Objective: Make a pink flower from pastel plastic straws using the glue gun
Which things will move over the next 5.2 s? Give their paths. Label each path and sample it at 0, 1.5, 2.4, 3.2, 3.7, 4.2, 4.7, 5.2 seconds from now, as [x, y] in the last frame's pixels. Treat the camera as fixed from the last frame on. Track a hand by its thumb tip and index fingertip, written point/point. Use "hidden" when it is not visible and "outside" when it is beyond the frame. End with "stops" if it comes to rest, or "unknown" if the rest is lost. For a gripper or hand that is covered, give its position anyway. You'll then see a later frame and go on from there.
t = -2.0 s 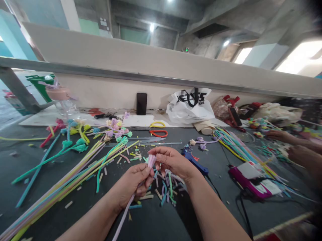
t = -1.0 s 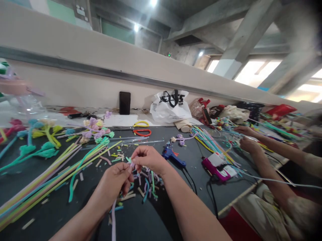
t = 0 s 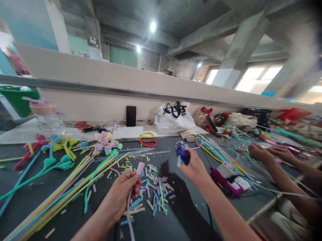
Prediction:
pink pipe-cleaner flower with stem: [138, 173] [133, 168] [134, 169] [135, 170] [135, 170] [134, 170] [133, 169] [131, 167]
blue hot glue gun: [183, 154] [159, 181] [158, 182] [160, 181] [158, 182] [158, 184] [160, 182] [174, 167]
left hand: [143, 175]/[141, 181] [137, 171]/[135, 172] [137, 172]/[136, 171] [136, 173]/[137, 174] [137, 173]/[137, 172] [136, 173]/[136, 173] [137, 172]/[135, 172] [134, 171]/[133, 170]
right hand: [184, 165]/[185, 154] [150, 187]/[148, 187] [150, 187]/[151, 195] [152, 187]/[150, 192] [149, 189]/[151, 200] [149, 189]/[150, 198] [151, 188]/[152, 199] [179, 173]/[179, 167]

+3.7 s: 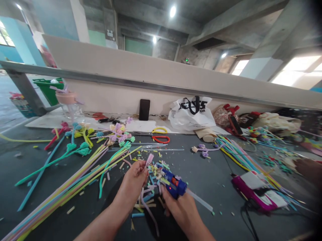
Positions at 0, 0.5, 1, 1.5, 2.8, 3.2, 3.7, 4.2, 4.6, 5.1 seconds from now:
pink pipe-cleaner flower with stem: [147, 165] [147, 166] [146, 164] [145, 163] [149, 168] [152, 169] [152, 171] [152, 172] [153, 174] [152, 175]
blue hot glue gun: [173, 183] [172, 184] [175, 183] [189, 168] [195, 170] stops
left hand: [150, 169]/[149, 168] [149, 169]/[149, 168] [151, 168]/[148, 167] [148, 167]/[146, 165] [149, 171]/[148, 170] [152, 173]/[150, 173] [152, 175]/[152, 174] [152, 176]/[151, 177] [153, 178]/[151, 177] [155, 176]/[153, 178]
right hand: [162, 187]/[164, 199] [162, 187]/[162, 196] [164, 187]/[164, 198] [194, 174]/[194, 168] [163, 159]/[164, 161] [157, 163]/[158, 165] [157, 164]/[158, 166] [157, 166]/[157, 168] [157, 168]/[158, 169] [156, 169]/[158, 170]

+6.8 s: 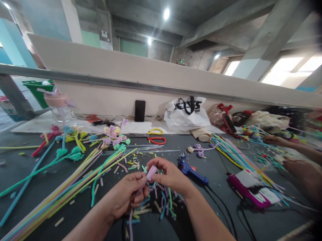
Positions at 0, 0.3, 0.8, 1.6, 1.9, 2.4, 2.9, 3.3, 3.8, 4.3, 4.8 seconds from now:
pink pipe-cleaner flower with stem: [149, 177] [149, 177] [143, 172] [143, 174] [145, 175] [147, 178] [146, 174] [147, 174] [149, 176] [149, 178] [149, 183]
blue hot glue gun: [190, 171] [190, 171] [190, 171] [190, 171] [185, 166] [186, 168] [183, 200] [177, 208] [185, 205] [187, 172] [173, 171]
left hand: [148, 177]/[146, 185] [147, 177]/[145, 184] [143, 175]/[144, 177] [145, 179]/[144, 179] [147, 181]/[144, 181] [148, 184]/[150, 180] [151, 179]/[148, 178] [152, 178]/[147, 181] [153, 180]/[150, 182] [151, 181]/[148, 185] [151, 187]/[150, 191]
right hand: [150, 178]/[149, 168] [153, 173]/[149, 164] [165, 156]/[162, 158] [159, 169]/[157, 165] [187, 171]/[185, 160] [197, 177]/[193, 168] [171, 204]/[170, 202] [167, 213]/[166, 211] [171, 207]/[170, 207] [180, 178]/[181, 180] [159, 175]/[158, 176]

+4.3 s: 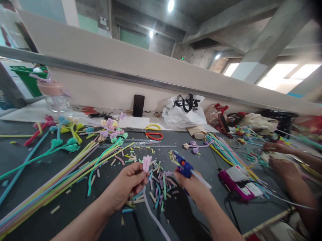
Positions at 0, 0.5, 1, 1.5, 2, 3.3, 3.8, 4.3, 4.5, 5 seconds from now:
pink pipe-cleaner flower with stem: [146, 169] [146, 174] [150, 175] [148, 171] [147, 169] [146, 168] [145, 168] [144, 168] [146, 169] [148, 173]
blue hot glue gun: [183, 165] [170, 163] [169, 162] [179, 173] [181, 195] [173, 196] [173, 193] [184, 190] [186, 159] [186, 166]
left hand: [148, 173]/[145, 176] [148, 178]/[147, 181] [152, 178]/[152, 179] [150, 173]/[146, 178] [150, 170]/[144, 176] [148, 169]/[144, 175] [147, 171]/[143, 176] [146, 171]/[142, 176] [147, 173]/[144, 177] [150, 176]/[145, 179]
right hand: [175, 171]/[176, 173] [156, 167]/[155, 168] [157, 166]/[156, 168] [164, 172]/[163, 177] [165, 194]/[168, 202] [161, 196]/[160, 201] [160, 197]/[159, 201] [168, 190]/[167, 190] [180, 167]/[185, 167] [169, 166]/[167, 163]

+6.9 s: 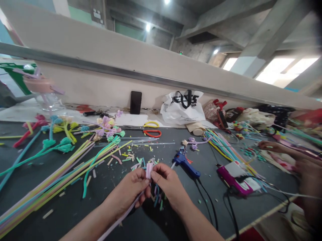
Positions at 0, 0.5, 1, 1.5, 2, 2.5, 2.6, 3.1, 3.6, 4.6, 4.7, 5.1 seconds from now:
pink pipe-cleaner flower with stem: [148, 175] [150, 174] [149, 173] [154, 179] [156, 181] [157, 182] [158, 182] [159, 180] [150, 164] [139, 155] [139, 154] [137, 152]
left hand: [152, 180]/[148, 182] [153, 178]/[151, 183] [152, 176]/[151, 183] [155, 182]/[155, 188] [155, 181]/[157, 188] [155, 181]/[153, 187] [155, 183]/[153, 189] [153, 194]/[157, 191] [151, 167]/[146, 172] [138, 154]/[136, 162] [139, 156]/[138, 161] [135, 155]/[138, 159]
right hand: [150, 173]/[153, 175] [152, 172]/[154, 176] [153, 171]/[155, 178] [160, 172]/[155, 166] [164, 174]/[161, 172] [164, 181]/[160, 169] [164, 181]/[159, 171] [163, 179]/[161, 176] [174, 164]/[170, 160] [170, 161]/[172, 157] [172, 158]/[174, 152] [166, 164]/[161, 162]

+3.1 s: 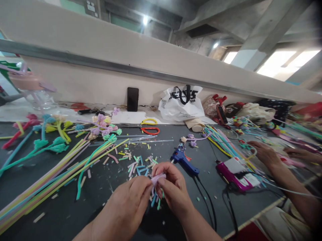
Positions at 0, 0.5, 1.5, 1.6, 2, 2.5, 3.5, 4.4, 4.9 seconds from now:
pink pipe-cleaner flower with stem: [155, 180] [145, 164] [135, 154] [135, 153] [132, 151] [132, 150] [142, 157] [143, 163] [144, 163]
left hand: [149, 194]/[153, 191] [147, 166]/[142, 171] [134, 152]/[131, 161] [134, 155]/[134, 160] [131, 154]/[134, 158] [129, 152]/[133, 154] [139, 157]/[137, 165] [141, 160]/[139, 167] [143, 161]/[140, 167]
right hand: [159, 179]/[157, 176] [171, 163]/[167, 159] [167, 160]/[170, 155] [169, 157]/[172, 150] [163, 162]/[158, 161] [144, 180]/[139, 179] [150, 157]/[148, 159] [151, 157]/[148, 161] [152, 158]/[149, 162]

